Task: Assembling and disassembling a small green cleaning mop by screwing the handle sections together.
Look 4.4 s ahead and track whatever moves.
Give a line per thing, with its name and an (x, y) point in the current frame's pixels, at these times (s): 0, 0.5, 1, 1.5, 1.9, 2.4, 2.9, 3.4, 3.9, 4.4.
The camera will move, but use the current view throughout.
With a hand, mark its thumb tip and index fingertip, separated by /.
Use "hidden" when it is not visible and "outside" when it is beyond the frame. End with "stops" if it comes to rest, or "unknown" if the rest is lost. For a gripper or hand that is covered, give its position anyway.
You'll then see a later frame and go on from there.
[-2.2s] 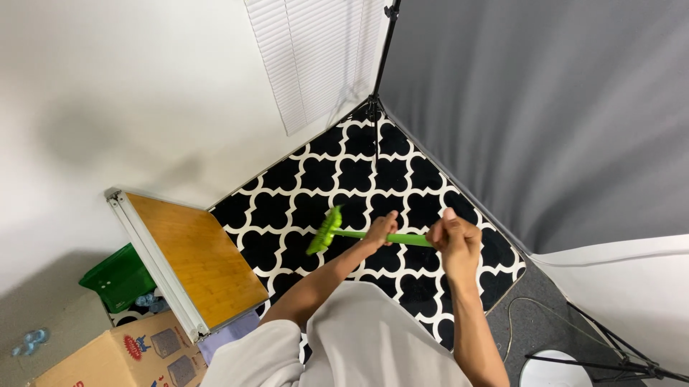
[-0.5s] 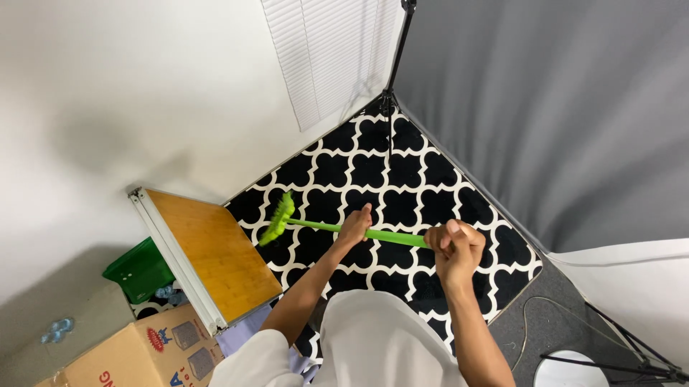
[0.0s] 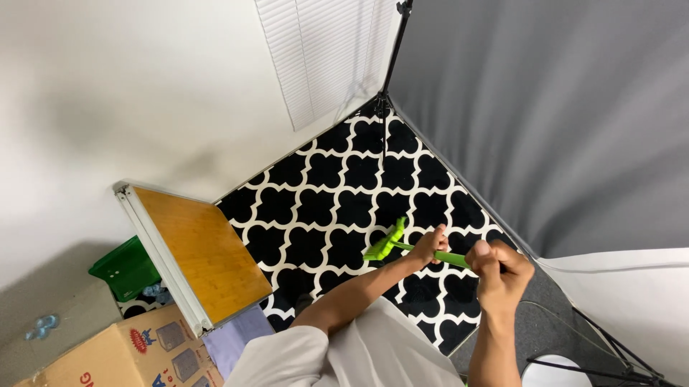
green long-handled broom: (410, 247) (342, 223) (381, 241) (416, 256) (319, 221) (369, 235) (344, 208) (441, 236) (430, 206) (401, 178)
left hand: (443, 222)/(436, 247) (370, 208)/(371, 227) (412, 226)/(408, 255) (451, 249)/(435, 275) (344, 216)/(350, 233) (407, 237)/(400, 260) (381, 215)/(370, 234) (470, 238)/(463, 257) (453, 220)/(434, 236) (423, 193)/(418, 210)
right hand: (480, 241)/(475, 266) (451, 214)/(448, 240) (477, 230)/(475, 259) (552, 289)/(536, 314) (395, 243)/(393, 266) (441, 249)/(432, 281) (449, 252)/(437, 275) (590, 288)/(570, 308) (583, 282)/(554, 297) (494, 221)/(481, 238)

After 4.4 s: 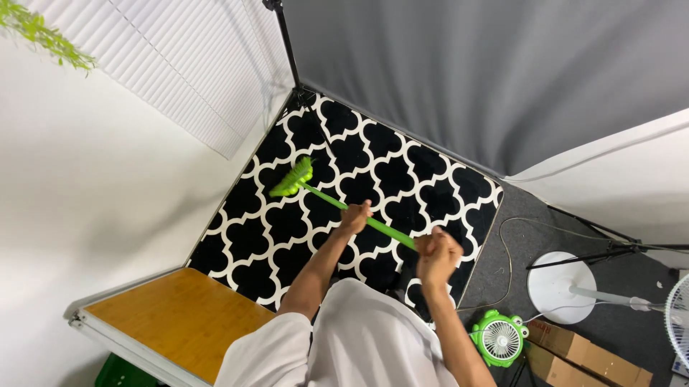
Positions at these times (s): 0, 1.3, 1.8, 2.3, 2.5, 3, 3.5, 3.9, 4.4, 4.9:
green long-handled broom: (339, 204) (399, 239) (369, 258) (395, 292) (372, 318) (270, 329) (380, 308) (349, 311) (319, 307) (369, 308)
left hand: (368, 198)/(372, 213) (424, 216)/(424, 241) (390, 232)/(390, 256) (409, 253)/(412, 275) (391, 265)/(394, 290) (298, 284)/(305, 306) (406, 266)/(405, 289) (386, 282)/(383, 290) (362, 286)/(352, 293) (413, 292)/(404, 295)
right hand: (439, 230)/(434, 253) (512, 242)/(509, 272) (515, 266)/(518, 291) (502, 285)/(510, 312) (460, 320)/(472, 342) (344, 317)/(351, 334) (448, 319)/(454, 340) (458, 321)/(470, 342) (389, 307)/(405, 325) (451, 327)/(462, 346)

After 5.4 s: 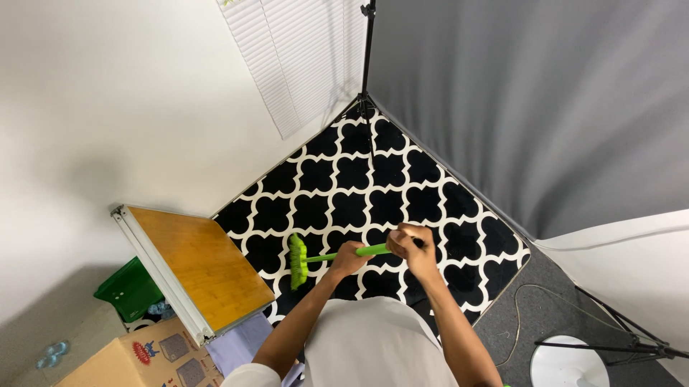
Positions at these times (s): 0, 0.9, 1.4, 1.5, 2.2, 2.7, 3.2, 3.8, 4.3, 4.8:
green long-handled broom: (331, 257) (327, 248) (407, 251) (410, 252) (294, 228) (370, 249) (331, 230) (370, 228) (364, 226) (344, 214)
left hand: (373, 254)/(363, 261) (371, 257)/(359, 260) (454, 270)/(446, 267) (458, 270)/(448, 270) (328, 240)/(324, 241) (408, 268)/(397, 271) (370, 245)/(358, 251) (409, 242)/(403, 244) (413, 241)/(394, 248) (379, 227)/(371, 230)
right hand: (395, 232)/(406, 252) (416, 239)/(423, 261) (482, 248)/(492, 274) (484, 250)/(496, 277) (354, 242)/(354, 258) (471, 266)/(471, 291) (410, 254)/(414, 275) (450, 233)/(454, 255) (430, 247)/(446, 262) (385, 222)/(391, 237)

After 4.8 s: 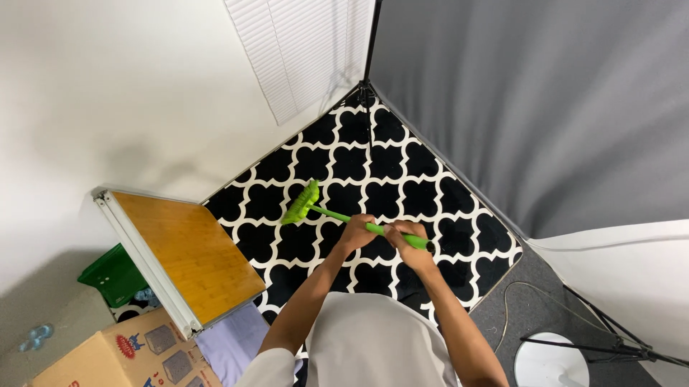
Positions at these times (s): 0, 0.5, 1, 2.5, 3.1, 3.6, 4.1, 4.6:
green long-handled broom: (343, 218) (389, 237) (330, 201) (404, 230) (390, 209) (428, 239) (353, 237) (432, 251)
left hand: (379, 231)/(370, 234) (432, 247)/(419, 248) (355, 217)/(355, 215) (441, 252)/(431, 250) (427, 224)/(411, 230) (470, 263)/(456, 257) (391, 244)/(378, 247) (473, 262)/(464, 259)
right hand: (387, 232)/(394, 248) (449, 244)/(454, 265) (376, 217)/(379, 234) (451, 245)/(448, 260) (438, 230)/(440, 250) (494, 248)/(497, 271) (409, 228)/(419, 247) (481, 250)/(493, 269)

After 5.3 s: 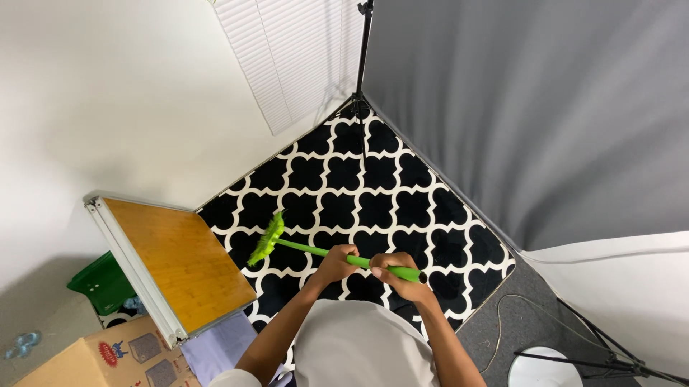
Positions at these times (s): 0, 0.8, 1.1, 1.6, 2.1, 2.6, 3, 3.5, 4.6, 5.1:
green long-handled broom: (322, 253) (354, 252) (325, 253) (400, 262) (311, 256) (401, 262) (357, 260) (349, 257) (326, 253) (410, 269)
left hand: (362, 265)/(352, 265) (394, 263)/(384, 265) (367, 260)/(358, 262) (442, 272)/(430, 274) (351, 260)/(347, 261) (447, 272)/(436, 273) (401, 273)/(398, 271) (390, 260)/(382, 263) (366, 258)/(360, 257) (451, 278)/(442, 277)
right hand: (374, 272)/(389, 279) (408, 263)/(410, 279) (405, 245)/(411, 264) (460, 263)/(469, 286) (380, 238)/(386, 256) (464, 254)/(473, 278) (438, 262)/(444, 286) (416, 243)/(427, 260) (395, 242)/(405, 259) (469, 272)/(478, 297)

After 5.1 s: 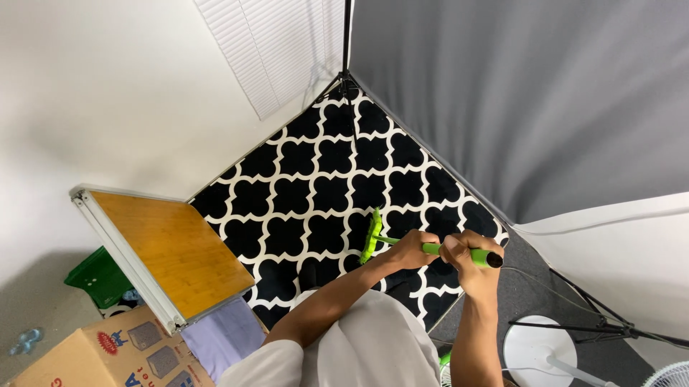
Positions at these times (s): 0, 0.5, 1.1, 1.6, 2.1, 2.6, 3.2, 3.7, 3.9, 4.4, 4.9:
green long-handled broom: (395, 242) (313, 227) (371, 232) (292, 223) (339, 227) (337, 227) (294, 218) (361, 241) (339, 236) (321, 234) (379, 235)
left hand: (438, 250)/(429, 250) (359, 238)/(351, 235) (417, 243)/(415, 240) (339, 230)/(330, 229) (386, 232)/(378, 233) (380, 234)/(375, 235) (338, 220)/(332, 220) (409, 237)/(400, 238) (387, 235)/(379, 235) (364, 236)/(359, 235) (427, 237)/(419, 239)
right hand: (450, 239)/(460, 263) (396, 222)/(397, 242) (433, 235)/(441, 258) (363, 224)/(369, 238) (402, 219)/(410, 239) (425, 233)/(429, 251) (360, 212)/(370, 228) (420, 220)/(427, 239) (393, 221)/(401, 242) (384, 220)/(392, 235) (444, 222)/(458, 244)

